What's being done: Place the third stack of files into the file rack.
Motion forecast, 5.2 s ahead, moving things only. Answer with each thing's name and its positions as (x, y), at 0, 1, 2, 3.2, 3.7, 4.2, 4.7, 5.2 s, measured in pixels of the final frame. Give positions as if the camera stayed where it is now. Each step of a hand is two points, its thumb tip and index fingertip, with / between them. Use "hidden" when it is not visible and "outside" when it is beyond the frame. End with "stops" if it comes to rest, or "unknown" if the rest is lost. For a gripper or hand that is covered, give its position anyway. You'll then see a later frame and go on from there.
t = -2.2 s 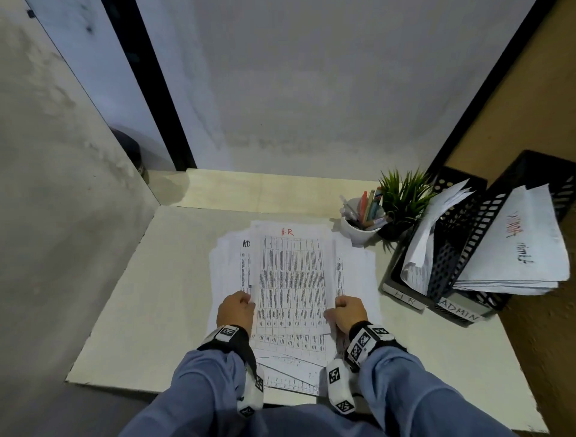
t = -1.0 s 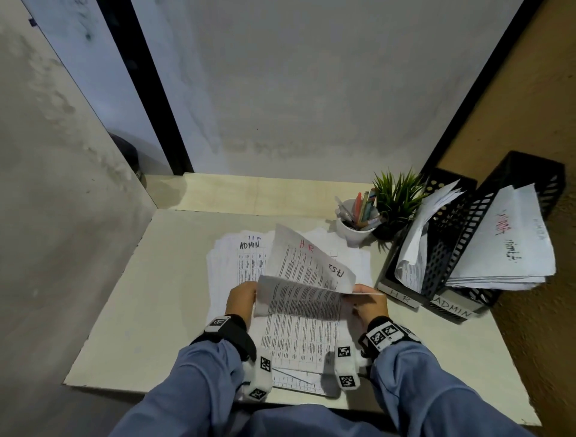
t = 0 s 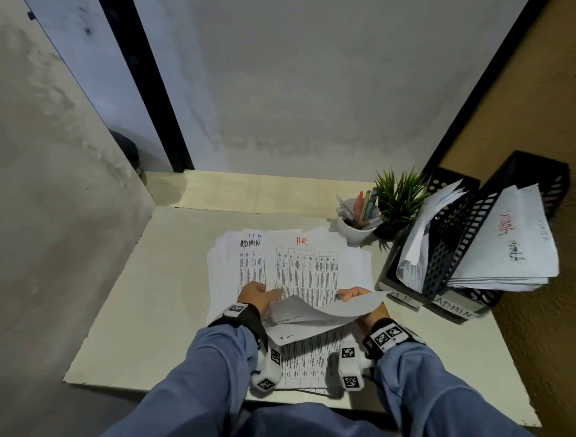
paper stack marked HR in red: (311, 317) (309, 302) (318, 247) (389, 202) (452, 184) (464, 202) (434, 215) (429, 209)
left hand: (281, 291)/(270, 291) (255, 283)/(263, 283) (290, 242)/(282, 231) (359, 182)/(357, 195) (433, 159)/(431, 164) (446, 193)/(439, 204) (418, 230)/(417, 226) (410, 227)/(408, 226)
right hand: (340, 296)/(345, 297) (356, 287)/(359, 283) (349, 239)/(353, 228) (431, 251)/(428, 247) (469, 232)/(469, 239) (476, 224)/(466, 219) (442, 242)/(439, 231) (420, 268)/(418, 257)

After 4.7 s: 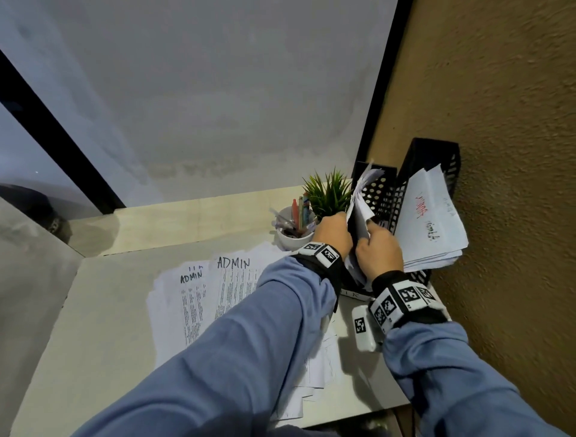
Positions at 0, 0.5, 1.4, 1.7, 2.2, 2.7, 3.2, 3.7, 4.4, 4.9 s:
paper stack marked HR in red: (356, 212) (352, 207) (357, 225) stops
paper stack marked ADMIN in black: (236, 287) (236, 287) (246, 318) (251, 325) (239, 353) (237, 350) (243, 333) (237, 292) (357, 227) (497, 166)
left hand: (344, 230)/(344, 225) (337, 228)/(337, 226) (233, 329)/(199, 317) (212, 345)/(230, 340) (190, 333)/(169, 333) (166, 332)/(173, 318) (199, 301)/(206, 299) (218, 303)/(217, 296) (321, 230)/(315, 246) (412, 207)/(422, 172)
right hand: (367, 238)/(364, 226) (354, 265)/(353, 254) (291, 323)/(293, 319) (290, 324)/(298, 301) (290, 329)/(284, 322) (287, 329)/(284, 325) (283, 318)/(295, 296) (275, 287)/(269, 281) (417, 223)/(441, 202) (431, 234)/(441, 234)

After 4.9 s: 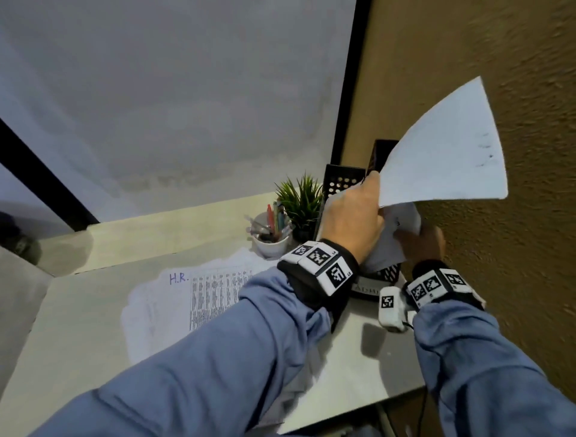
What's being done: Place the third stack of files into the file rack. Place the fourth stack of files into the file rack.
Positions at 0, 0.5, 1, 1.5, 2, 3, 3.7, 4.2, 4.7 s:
paper stack marked ADMIN in black: (436, 162) (437, 178) (396, 200) (386, 218) stops
paper stack marked H.R. in blue: (212, 302) (212, 302) (212, 302) (212, 302) (221, 320) (230, 328) (238, 353) (244, 349) (234, 325)
left hand: (370, 205)/(377, 171) (383, 233)/(391, 195) (373, 235)/(378, 227) (306, 263)/(315, 254) (202, 345)/(159, 343) (178, 345)/(178, 341) (166, 343)/(154, 329) (196, 350)/(197, 352) (168, 321)/(199, 331)
right hand: (397, 231)/(407, 230) (417, 213)/(418, 210) (404, 214)/(411, 206) (382, 217)/(385, 188) (272, 330)/(273, 326) (252, 316)/(268, 300) (281, 338)/(278, 325) (285, 340)/(281, 333) (265, 317)/(263, 307)

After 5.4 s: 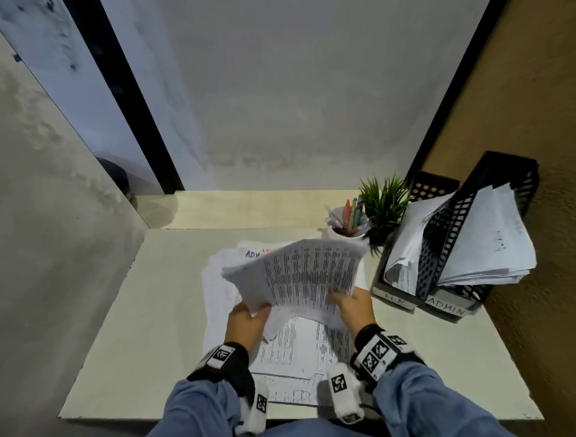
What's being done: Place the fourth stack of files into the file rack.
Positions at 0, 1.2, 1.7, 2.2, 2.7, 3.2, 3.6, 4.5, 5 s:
paper stack marked H.R. in blue: (301, 281) (428, 174) (443, 197) (417, 218) (412, 229) stops
paper stack marked ADMIN in red and black: (256, 252) (256, 252) (256, 252) (256, 252) (293, 301) (284, 311) (289, 317) (304, 329) (305, 334)
left hand: (269, 307)/(268, 301) (404, 158)/(401, 173) (420, 187)/(416, 197) (391, 230)/(397, 222) (286, 266)/(276, 261) (268, 326)/(240, 307) (259, 332)/(243, 312) (242, 327)/(252, 325) (255, 316)/(265, 310)
right hand: (330, 297)/(329, 298) (450, 223)/(443, 220) (458, 214)/(447, 199) (416, 251)/(418, 232) (371, 260)/(381, 238) (331, 326)/(337, 311) (324, 332)/(320, 327) (338, 334)/(339, 325) (357, 311)/(347, 310)

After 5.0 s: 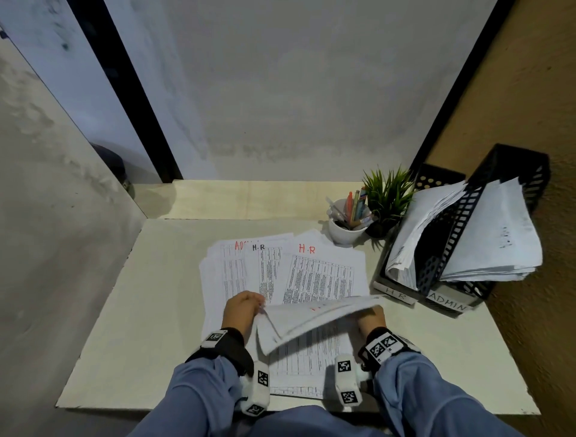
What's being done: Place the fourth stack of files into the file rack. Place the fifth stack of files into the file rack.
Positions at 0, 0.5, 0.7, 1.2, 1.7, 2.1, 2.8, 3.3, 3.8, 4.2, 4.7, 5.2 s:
paper stack marked ADMIN in red and black: (306, 329) (303, 332) (303, 332) (301, 319) (300, 300) (295, 250) (299, 269) (384, 231) (554, 174) outside (528, 203) (498, 224)
left hand: (254, 308)/(265, 303) (231, 304)/(219, 302) (219, 302)/(220, 300) (146, 273)/(143, 277) (260, 311)/(255, 309) (261, 273)/(252, 251) (269, 268)/(271, 267) (340, 222)/(333, 233) (486, 173)/(490, 180) (519, 216)/(531, 176) (485, 247)/(484, 239) (440, 254)/(449, 243)
right hand: (357, 306)/(347, 304) (342, 323)/(346, 316) (344, 322)/(346, 318) (348, 318)/(352, 319) (349, 315)/(339, 310) (327, 259)/(328, 250) (327, 282)/(325, 282) (451, 227)/(464, 218) (494, 256)/(505, 257) (531, 224)/(528, 225) (549, 223)/(542, 218) (517, 238)/(525, 224)

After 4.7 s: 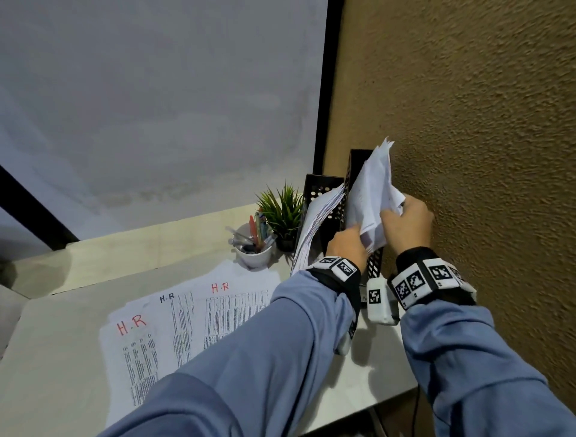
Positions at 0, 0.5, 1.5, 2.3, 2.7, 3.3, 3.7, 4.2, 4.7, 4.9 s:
paper stack marked ADMIN in red and black: (372, 198) (362, 220) (369, 223) stops
paper stack marked H.R in red: (229, 309) (229, 309) (239, 342) (225, 373) (224, 370) (231, 364) (232, 382) (233, 376) (238, 364) (210, 349)
left hand: (356, 243)/(358, 234) (319, 260)/(327, 247) (200, 368)/(204, 364) (166, 366)/(156, 363) (154, 371)/(162, 358) (154, 381)/(165, 374) (137, 386)/(122, 380) (99, 380)/(101, 396) (81, 340)/(77, 354) (159, 348)/(155, 346)
right hand: (390, 212)/(386, 207) (377, 229)/(382, 214) (277, 339)/(277, 330) (263, 344)/(258, 336) (262, 351)/(258, 344) (314, 331)/(322, 325) (271, 343)/(264, 339) (268, 354)/(265, 344) (261, 337)/(269, 339) (258, 331)/(254, 330)

